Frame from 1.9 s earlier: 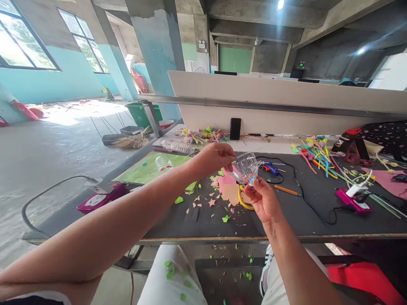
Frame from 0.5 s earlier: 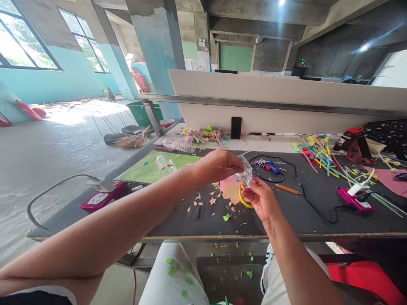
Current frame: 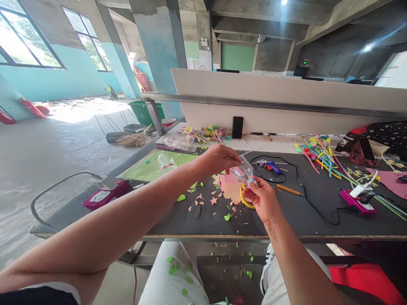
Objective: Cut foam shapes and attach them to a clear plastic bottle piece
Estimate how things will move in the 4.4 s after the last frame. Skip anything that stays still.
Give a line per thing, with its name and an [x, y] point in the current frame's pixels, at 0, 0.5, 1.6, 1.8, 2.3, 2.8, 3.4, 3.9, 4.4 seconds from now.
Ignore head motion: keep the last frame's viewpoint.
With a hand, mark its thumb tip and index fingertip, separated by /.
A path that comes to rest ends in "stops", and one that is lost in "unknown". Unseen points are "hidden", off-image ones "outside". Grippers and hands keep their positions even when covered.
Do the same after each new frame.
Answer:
clear plastic bottle top with blue neck: [244, 171] [244, 170] [241, 174] [239, 178] [237, 186] [241, 188] [247, 191] stops
left hand: [240, 165]/[241, 166] [240, 162]/[238, 163] [240, 165]/[237, 167] [240, 168]/[239, 168] [244, 168]/[241, 168] [245, 165]/[241, 167] [249, 161]/[247, 163] [249, 164]/[245, 165] [254, 163]/[249, 164]
right hand: [250, 182]/[252, 179] [250, 182]/[253, 178] [247, 184]/[250, 181] [244, 186]/[247, 183] [244, 193]/[240, 187] [248, 196]/[240, 187] [253, 198]/[243, 189] [253, 200]/[242, 191] [252, 200]/[240, 191]

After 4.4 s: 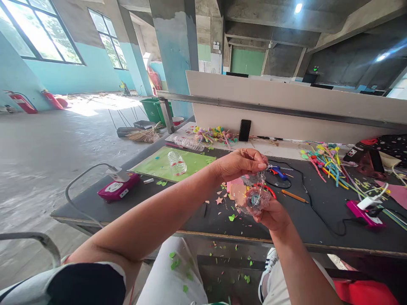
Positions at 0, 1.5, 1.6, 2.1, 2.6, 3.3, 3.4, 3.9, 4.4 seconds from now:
clear plastic bottle top with blue neck: [254, 195] [265, 174] [267, 174] [274, 171] [270, 172] [252, 186] [252, 186] [255, 181] [260, 178]
thin clear plastic strip: hidden hidden hidden hidden [231, 163] [227, 189] [226, 193] [222, 217] [225, 216]
left hand: [266, 167]/[261, 167] [274, 170]/[274, 183] [271, 172]/[272, 185] [208, 95]/[221, 98] [244, 158]/[249, 152] [236, 170]/[234, 173] [237, 168]/[235, 171] [239, 175]/[245, 183] [239, 173]/[241, 163]
right hand: [260, 202]/[248, 193] [271, 190]/[270, 169] [273, 188]/[272, 170] [277, 183]/[276, 168] [273, 189]/[273, 171] [260, 193]/[259, 178] [259, 194]/[258, 178] [262, 192]/[260, 174] [264, 192]/[263, 174]

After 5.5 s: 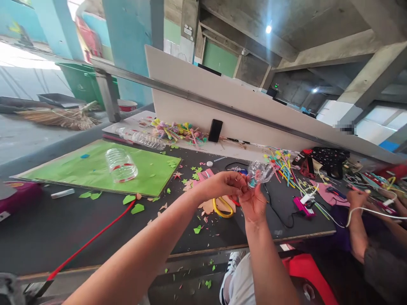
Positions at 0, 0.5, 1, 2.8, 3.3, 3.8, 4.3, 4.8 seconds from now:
clear plastic bottle top with blue neck: [259, 174] [252, 172] [250, 171] [234, 184] [233, 184] stops
thin clear plastic strip: [259, 225] [263, 211] [243, 211] [221, 161] [219, 161] [223, 166] [213, 160] [216, 162]
left hand: [244, 194]/[245, 188] [236, 205]/[245, 203] [229, 201]/[239, 194] [214, 179]/[218, 177] stops
right hand: [257, 181]/[258, 171] [249, 182]/[247, 174] [250, 183]/[248, 175] [243, 194]/[245, 183] stops

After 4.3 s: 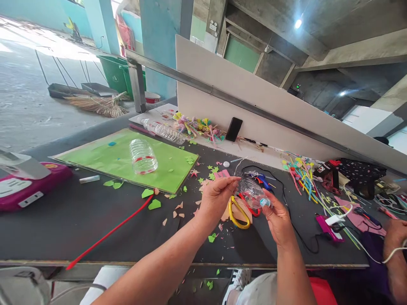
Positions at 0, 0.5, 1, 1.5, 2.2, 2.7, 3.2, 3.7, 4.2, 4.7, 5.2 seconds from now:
clear plastic bottle top with blue neck: [254, 194] [253, 195] [255, 192] [253, 193] [251, 195] [257, 199] [256, 214] [252, 203] [252, 203] [261, 207] [256, 196]
thin clear plastic strip: [239, 165] [240, 167] [244, 169] [244, 171] hidden hidden [258, 198] [250, 187] [249, 187] [262, 196] [251, 175]
left hand: [237, 183]/[241, 180] [236, 184]/[240, 182] [239, 186]/[244, 184] [240, 188]/[244, 185] [252, 202]/[257, 194] [235, 180]/[245, 175] [252, 199]/[258, 194] [238, 187]/[242, 188] [236, 191]/[243, 189] [243, 192]/[248, 188] [246, 192]/[247, 188]
right hand: [264, 205]/[265, 191] [264, 207]/[265, 192] [264, 204]/[265, 190] [259, 202]/[260, 188] [255, 204]/[254, 191] [264, 209]/[255, 195] [263, 209]/[252, 204] [266, 208]/[258, 196] [265, 207]/[257, 196] [268, 208]/[256, 201] [267, 201]/[262, 191]

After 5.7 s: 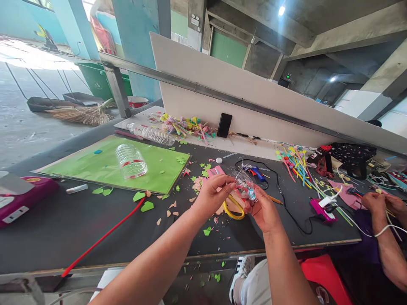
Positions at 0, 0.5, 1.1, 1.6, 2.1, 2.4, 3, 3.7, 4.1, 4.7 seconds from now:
clear plastic bottle top with blue neck: [245, 187] [248, 186] [248, 193] [245, 191] [243, 190] [241, 187] [242, 183] [244, 182] [241, 184] [253, 181]
thin clear plastic strip: [240, 166] [229, 164] [227, 165] hidden hidden hidden hidden hidden hidden hidden
left hand: [236, 185]/[238, 185] [227, 176]/[227, 179] [225, 174]/[225, 179] [222, 173]/[219, 160] [239, 191]/[239, 183] [239, 191]/[236, 188] [228, 177]/[233, 176] [230, 180]/[233, 181] [234, 184]/[238, 190] [245, 196]/[248, 186]
right hand: [254, 190]/[248, 184] [258, 189]/[251, 187] [257, 205]/[251, 184] [253, 205]/[249, 182] [253, 199]/[250, 182] [252, 198]/[251, 183] [254, 194]/[255, 183] [254, 194]/[254, 183] [248, 200]/[247, 187] [256, 193]/[252, 186]

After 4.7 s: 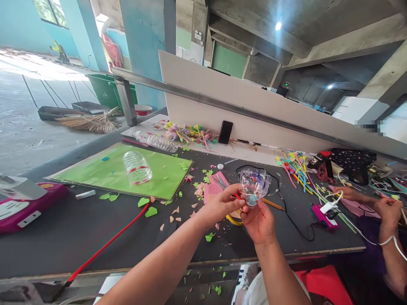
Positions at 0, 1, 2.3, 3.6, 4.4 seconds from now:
clear plastic bottle top with blue neck: [253, 186] [249, 184] [259, 184] [287, 183] [272, 181]
left hand: [245, 202]/[249, 191] [238, 200]/[238, 197] [261, 171]/[264, 169] [257, 163]/[255, 164] [268, 176]/[262, 178]
right hand: [256, 198]/[253, 192] [244, 197]/[247, 182] [257, 193]/[263, 179] [288, 191]/[287, 182] [277, 189]/[268, 181]

